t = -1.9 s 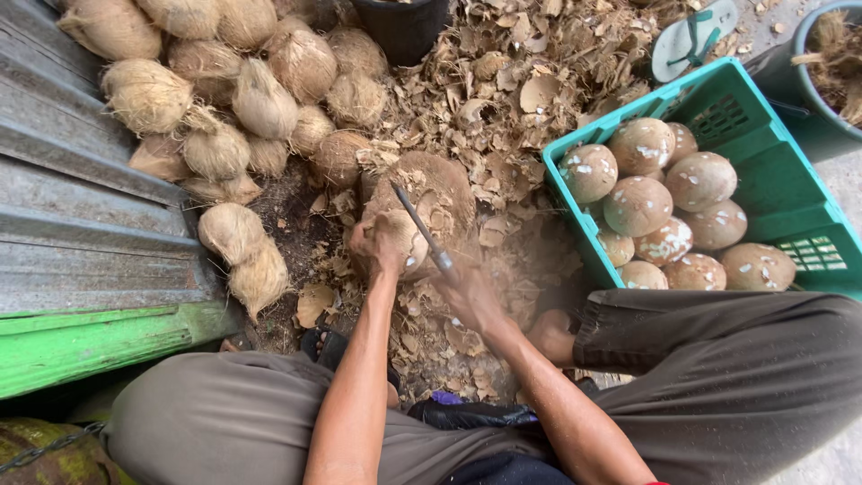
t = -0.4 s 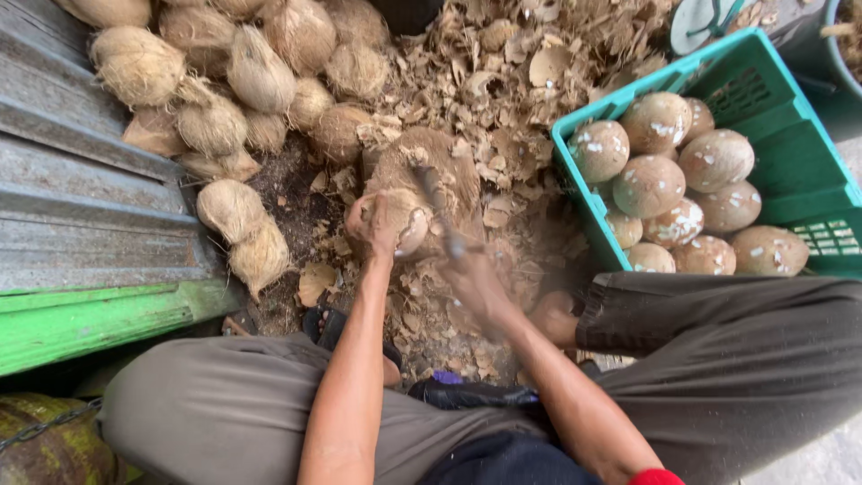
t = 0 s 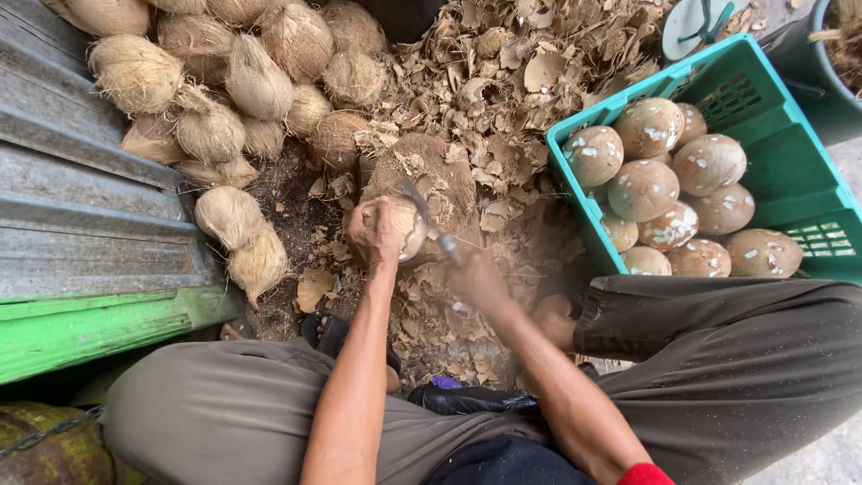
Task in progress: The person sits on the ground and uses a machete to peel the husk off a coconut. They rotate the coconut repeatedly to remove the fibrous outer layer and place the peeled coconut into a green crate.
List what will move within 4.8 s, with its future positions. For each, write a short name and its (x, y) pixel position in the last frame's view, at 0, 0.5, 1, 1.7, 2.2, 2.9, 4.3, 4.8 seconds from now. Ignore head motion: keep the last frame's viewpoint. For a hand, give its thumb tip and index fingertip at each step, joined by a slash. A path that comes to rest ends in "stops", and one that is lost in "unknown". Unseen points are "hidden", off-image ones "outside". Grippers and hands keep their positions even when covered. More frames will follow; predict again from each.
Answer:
partly shelled coconut: (396, 228) (393, 230) (393, 232) (387, 236) (386, 229) (386, 229) (372, 227) (406, 226)
wooden-handled hatchet: (446, 242) (448, 254) (446, 246) (448, 244) (454, 250) (452, 246) (462, 240) (487, 223)
left hand: (380, 199)/(375, 203) (375, 200)/(369, 203) (356, 210)/(353, 221) (378, 204)/(367, 211) (364, 193)/(368, 212) (368, 196)/(371, 212) (353, 201)/(342, 213) (423, 205)/(391, 183)
right hand: (446, 269)/(448, 278) (434, 268)/(441, 276) (437, 266)/(448, 283) (441, 272)/(443, 282) (438, 260)/(449, 285) (433, 257)/(445, 280) (464, 270)/(465, 285) (478, 251)/(481, 255)

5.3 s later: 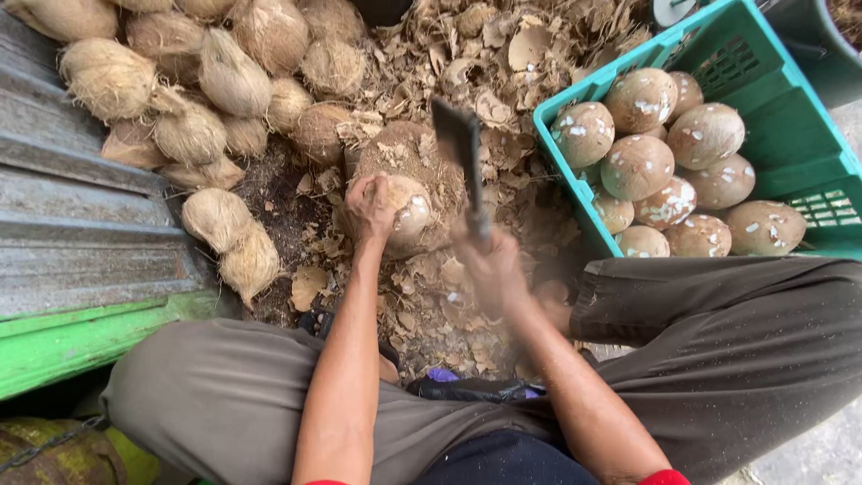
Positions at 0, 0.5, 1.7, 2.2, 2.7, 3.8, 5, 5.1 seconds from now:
wooden-handled hatchet: (480, 220) (451, 233) (451, 240) (456, 227) (466, 229) (464, 224) (448, 240) (462, 227)
left hand: (380, 179)/(385, 186) (379, 172)/(377, 188) (377, 191)/(375, 194) (397, 201)/(374, 190) (377, 196)/(374, 196) (373, 189)/(368, 194) (381, 184)/(376, 187) (383, 181)/(384, 177)
right hand: (459, 231)/(462, 255) (445, 253)/(447, 255) (441, 258)/(455, 262) (445, 251)/(458, 269) (445, 254)/(446, 266) (457, 245)/(462, 259) (437, 263)/(449, 281) (447, 254)/(445, 263)

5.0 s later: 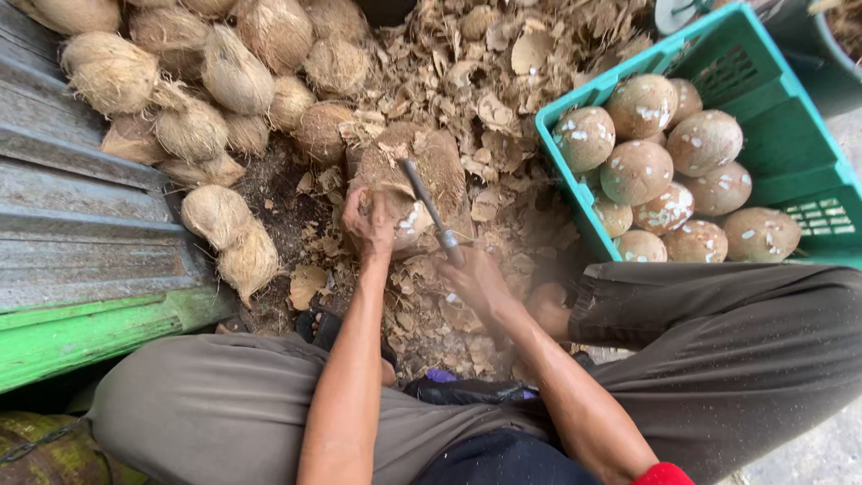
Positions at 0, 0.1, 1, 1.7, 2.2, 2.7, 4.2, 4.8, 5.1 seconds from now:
wooden-handled hatchet: (447, 238) (462, 226) (449, 238) (473, 224) (439, 240) (438, 249) (440, 218) (486, 183) (453, 233)
left hand: (380, 181)/(375, 184) (382, 179)/(383, 175) (349, 183)/(335, 184) (363, 178)/(365, 183) (370, 183)/(370, 199) (357, 183)/(363, 197) (380, 183)/(367, 183) (372, 187)/(360, 182) (371, 182)/(361, 177)
right hand: (435, 261)/(448, 280) (446, 252)/(443, 262) (442, 261)/(452, 270) (445, 233)/(448, 256) (435, 254)/(439, 269) (427, 259)/(443, 277) (464, 221)/(476, 185) (475, 228)/(472, 210) (451, 261)/(455, 264)

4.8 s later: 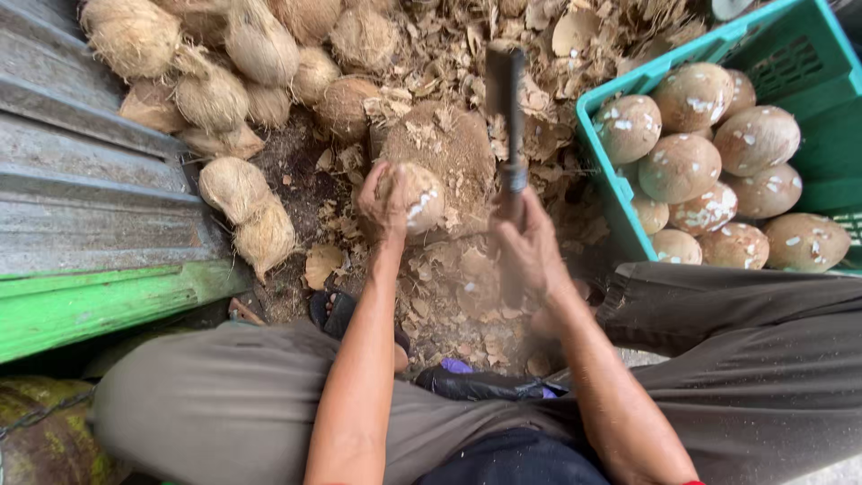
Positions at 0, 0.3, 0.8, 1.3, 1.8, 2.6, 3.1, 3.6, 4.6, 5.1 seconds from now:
partly shelled coconut: (411, 198) (411, 201) (411, 199) (400, 206) (405, 200) (407, 201) (401, 203) (392, 202) (408, 200) (408, 193)
wooden-handled hatchet: (513, 176) (474, 226) (479, 221) (472, 225) (483, 215) (480, 209) (474, 218) (458, 234) (458, 223) (484, 211)
left hand: (393, 173)/(381, 167) (392, 168)/(381, 162) (388, 169)/(383, 166) (381, 172)/(378, 172) (397, 172)/(377, 162) (400, 176)/(385, 162) (390, 182)/(375, 172) (378, 179)/(352, 184) (388, 160)/(393, 160) (391, 161)/(395, 167)
right hand: (499, 223)/(496, 204) (471, 255)/(474, 259) (471, 249)/(471, 237) (469, 250)/(475, 239) (464, 238)/(470, 224) (468, 233)/(483, 253) (461, 237)/(470, 255) (448, 259)/(452, 259) (447, 242)/(457, 259) (461, 230)/(463, 246)

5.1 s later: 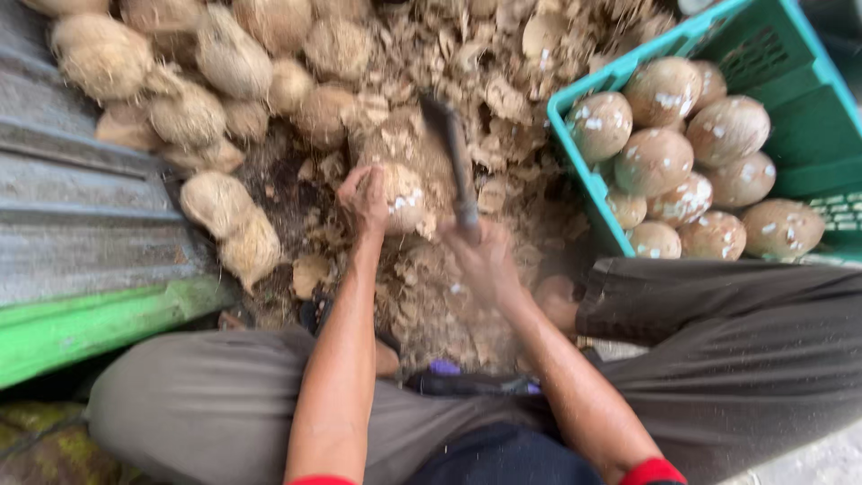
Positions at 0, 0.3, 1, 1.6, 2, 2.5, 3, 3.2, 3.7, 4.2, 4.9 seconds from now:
partly shelled coconut: (393, 198) (394, 203) (387, 207) (384, 209) (382, 209) (379, 216) (387, 216) (385, 218) (382, 214) (386, 221) (389, 214)
wooden-handled hatchet: (467, 213) (446, 227) (452, 238) (446, 227) (443, 241) (442, 235) (456, 237) (470, 215) (450, 233) (439, 246) (453, 239)
left hand: (374, 167)/(378, 172) (379, 167)/(378, 173) (373, 171)/(373, 172) (364, 180)/(363, 175) (363, 185)/(367, 183) (367, 189)/(365, 182) (372, 195)/(365, 190) (374, 190)/(358, 187) (365, 181)/(373, 198) (363, 180)/(363, 187) (362, 193)/(367, 199)
right hand: (445, 233)/(448, 249) (435, 241)/(446, 260) (439, 257)/(437, 257) (434, 248)/(448, 268) (431, 262)/(435, 252) (432, 256)/(440, 271) (441, 254)/(446, 259) (454, 237)/(459, 252) (434, 247)/(447, 269) (432, 261)/(439, 281) (433, 238)/(439, 263)

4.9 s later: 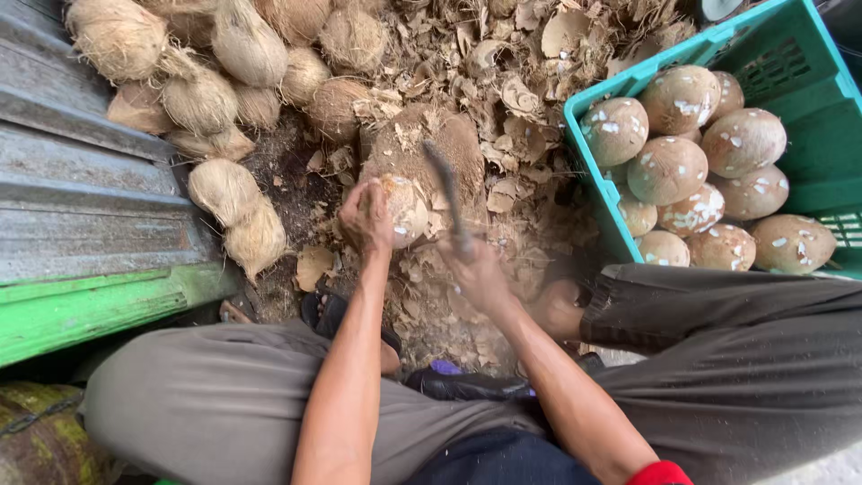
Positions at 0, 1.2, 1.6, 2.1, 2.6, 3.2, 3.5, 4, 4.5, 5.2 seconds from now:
wooden-handled hatchet: (461, 238) (455, 241) (443, 245) (461, 231) (462, 236) (467, 220) (453, 243) (461, 243) (456, 238) (462, 225)
left hand: (370, 188)/(375, 194) (366, 175)/(372, 184) (353, 183)/(358, 190) (362, 177)/(374, 200) (374, 168)/(372, 188) (369, 181)/(380, 200) (364, 189)/(368, 196) (369, 192)/(376, 202) (372, 188)/(371, 200) (359, 186)/(359, 196)
right hand: (440, 236)/(445, 262) (438, 256)/(444, 259) (438, 260)/(440, 276) (450, 250)/(453, 257) (449, 251)/(453, 265) (456, 243)/(455, 253) (443, 261)/(442, 270) (452, 260)/(457, 264) (448, 253)/(448, 265) (455, 252)/(453, 258)

